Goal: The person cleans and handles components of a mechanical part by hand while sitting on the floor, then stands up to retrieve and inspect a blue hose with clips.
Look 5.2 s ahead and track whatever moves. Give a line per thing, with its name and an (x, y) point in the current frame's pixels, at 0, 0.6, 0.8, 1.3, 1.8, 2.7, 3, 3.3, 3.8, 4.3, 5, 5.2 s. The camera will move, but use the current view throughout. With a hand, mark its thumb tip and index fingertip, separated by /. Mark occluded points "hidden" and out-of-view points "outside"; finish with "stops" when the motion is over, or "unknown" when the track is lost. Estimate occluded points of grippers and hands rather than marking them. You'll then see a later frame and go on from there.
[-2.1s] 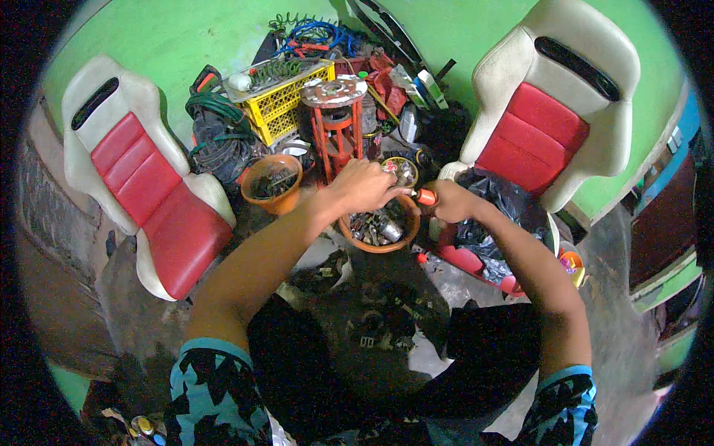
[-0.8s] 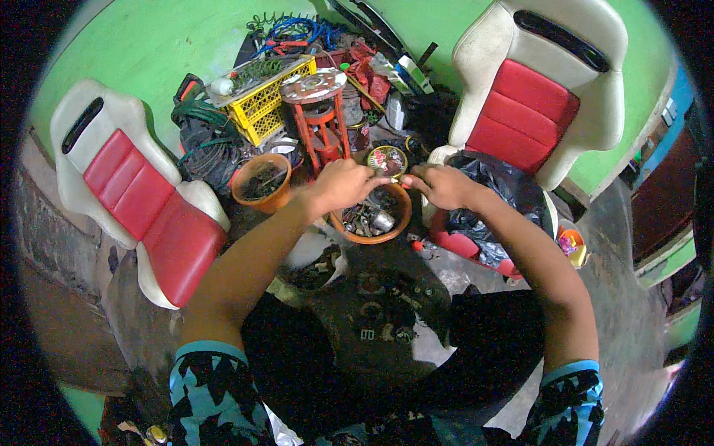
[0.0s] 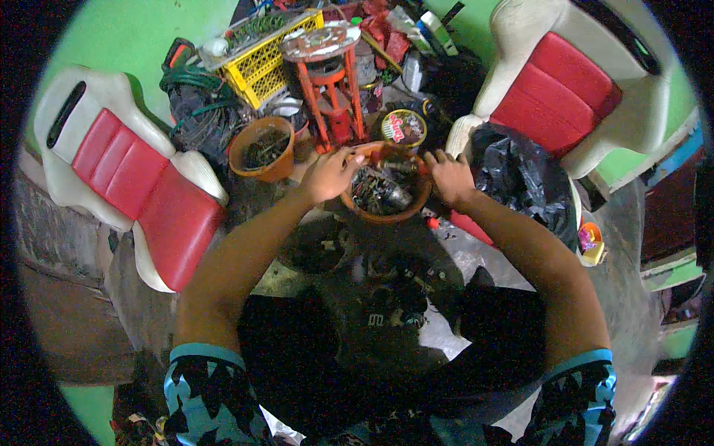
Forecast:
orange-handled tool: (422, 165) (398, 162) (409, 175) stops
small perforated metal bracket: hidden hidden hidden hidden hidden hidden hidden hidden hidden (447, 260) (424, 246) (426, 243)
left hand: (362, 163)/(354, 157) (344, 185)/(335, 175) (354, 203)/(348, 188) (390, 288)/(387, 279) (400, 289)/(400, 273) (393, 292)/(412, 274) (390, 292)/(406, 276) (385, 291)/(402, 278) (382, 294)/(390, 280) (393, 264)/(392, 259) (389, 266)/(381, 253) (390, 265)/(382, 251)
right hand: (435, 177)/(426, 157) (409, 175)/(411, 174) (422, 185)/(422, 182) (409, 288)/(409, 277) (443, 277)/(446, 270) (437, 276)/(443, 264) (420, 287)/(424, 273) (421, 283)/(420, 271) (428, 279)/(438, 264) (449, 254)/(447, 247) (431, 245)/(429, 240) (430, 240)/(428, 237)

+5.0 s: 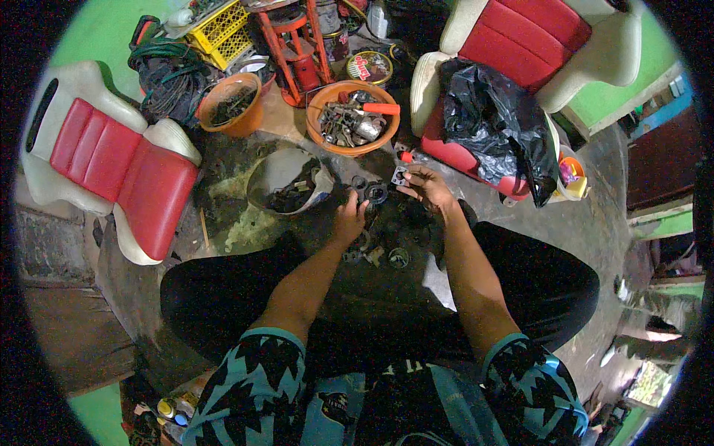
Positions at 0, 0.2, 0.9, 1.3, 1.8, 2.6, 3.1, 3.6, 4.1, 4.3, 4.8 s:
dark metal lever: (360, 192) (360, 189) (342, 159) (313, 155) (280, 187) hidden hidden hidden hidden hidden hidden
small perforated metal bracket: (400, 176) (401, 174) (378, 128) (362, 138) (316, 168) (311, 174) hidden hidden hidden hidden hidden
left hand: (366, 203)/(357, 190) (368, 201)/(358, 189) (354, 169)/(345, 160) (314, 168)/(312, 160) (286, 192)/(276, 183) (280, 172)/(276, 166) (367, 171)/(364, 169) (376, 252)/(381, 231) (380, 249)/(379, 230) (385, 241)/(379, 228) (388, 225)/(381, 215)
right hand: (407, 175)/(404, 170) (406, 170)/(403, 168) (389, 131)/(389, 131) (353, 141)/(352, 136) (322, 159)/(318, 155) (321, 164)/(319, 158) (394, 149)/(388, 148) (408, 224)/(400, 214) (404, 220)/(396, 208) (397, 220)/(398, 211) (384, 212)/(392, 207)

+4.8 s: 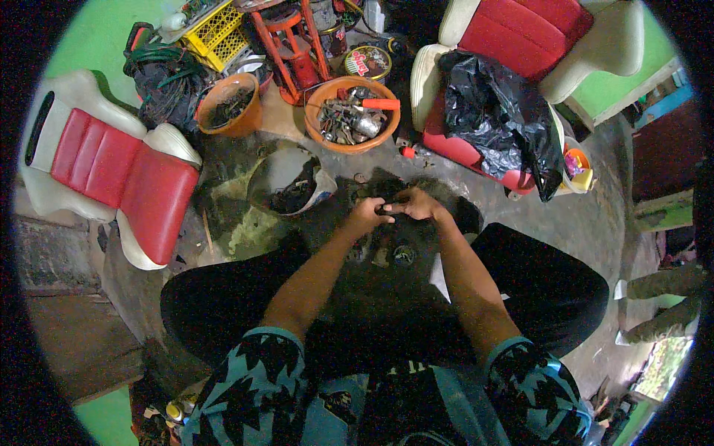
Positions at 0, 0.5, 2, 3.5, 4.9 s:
left hand: (391, 222)/(383, 212) (353, 156)/(350, 149) (345, 174)/(343, 167) (369, 260)/(375, 233) (353, 206)/(347, 205)
right hand: (387, 209)/(395, 203) (380, 147)/(380, 149) (370, 162)/(366, 161) (405, 221)/(400, 207) (403, 201)/(395, 196)

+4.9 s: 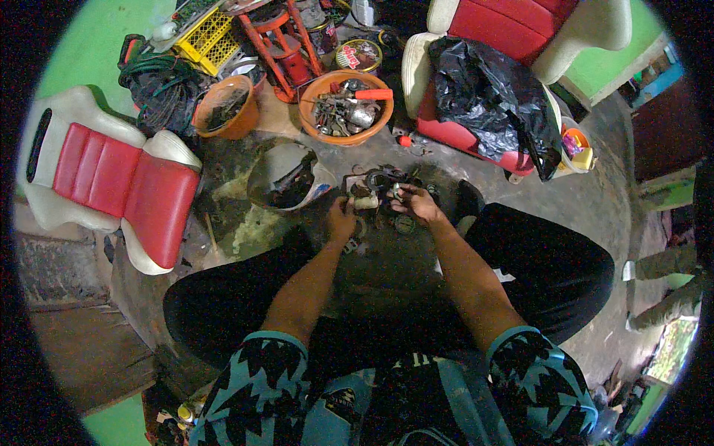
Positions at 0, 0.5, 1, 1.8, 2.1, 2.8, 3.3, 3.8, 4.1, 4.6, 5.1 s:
cream cylindrical part: (365, 202) (353, 165) hidden hidden hidden hidden hidden hidden hidden hidden hidden
small shiny metal piece: (398, 192) (372, 151) (311, 173) hidden hidden hidden hidden hidden hidden hidden hidden
small slotted metal plate: (349, 246) (349, 246) (349, 246) hidden hidden (324, 199) (286, 170) (288, 194) stops
square metal plate with round hole: (356, 185) (356, 185) (356, 185) (356, 185) (356, 185) hidden hidden (352, 190) (371, 189) (356, 188) (374, 165)
dark round metal housing: (376, 180) (376, 180) (376, 180) (376, 180) (376, 180) (340, 150) (361, 170) (374, 183) (389, 184) (373, 183) (396, 155)
left hand: (352, 199)/(346, 199) (335, 165)/(334, 168) (271, 183)/(265, 185) (374, 243)/(368, 212) (361, 250)/(351, 213) (334, 179)/(329, 174) (299, 163)/(291, 162) (360, 196)/(338, 190) (377, 196)/(357, 189) (360, 196)/(353, 187) (372, 163)/(373, 169)
right hand: (400, 190)/(393, 186) (378, 150)/(371, 148) (314, 173)/(306, 165) (402, 212)/(400, 192) (386, 215)/(390, 198) (341, 139)/(347, 142) (352, 139)/(347, 138) (391, 186)/(391, 166) (386, 196)/(393, 171) (370, 187)/(373, 176) (403, 162)/(396, 154)

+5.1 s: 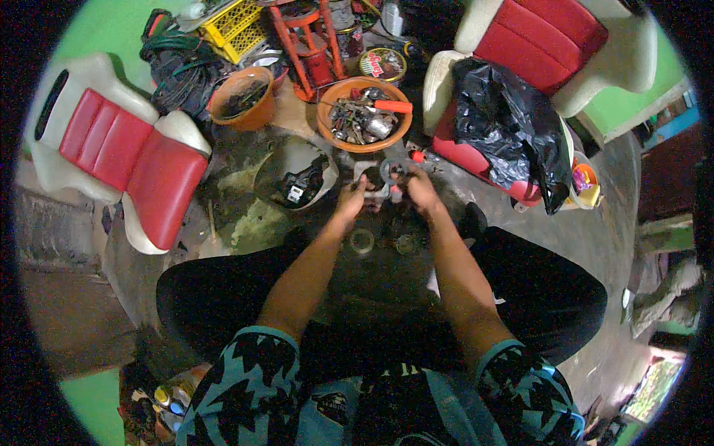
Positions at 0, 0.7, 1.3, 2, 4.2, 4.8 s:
square metal plate with round hole: (370, 178) (262, 183) (276, 178) stops
dark round metal housing: (394, 171) (283, 175) hidden hidden hidden hidden
left hand: (369, 177)/(369, 183) (248, 180)/(243, 181) (380, 212)/(374, 208) (367, 221)/(363, 213) (355, 195)/(351, 189) (351, 213)/(332, 199)
right hand: (400, 178)/(394, 170) (292, 172)/(294, 165) (403, 191)/(400, 192) (379, 220)/(384, 210) (400, 177)/(393, 168) (367, 203)/(370, 182)

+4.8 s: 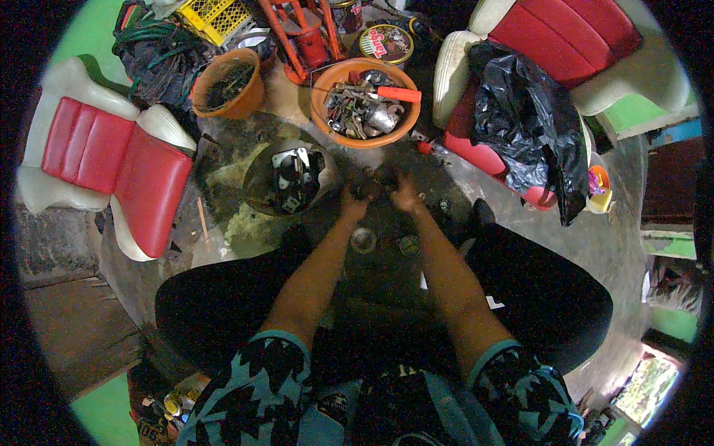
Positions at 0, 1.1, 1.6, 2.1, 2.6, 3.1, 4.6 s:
rusty round metal cover: (369, 187) (390, 166) (303, 154) (299, 165) stops
left hand: (371, 197)/(352, 180) (382, 167)/(377, 153) (291, 154)/(288, 143) (358, 149)/(357, 145) (360, 218)/(355, 197) (356, 221)/(354, 207) (353, 239)/(348, 220)
right hand: (390, 191)/(395, 168) (400, 160)/(402, 153) (323, 159)/(321, 143) (394, 147)/(387, 145) (383, 190)/(378, 170) (386, 195)/(389, 171) (374, 240)/(375, 226)

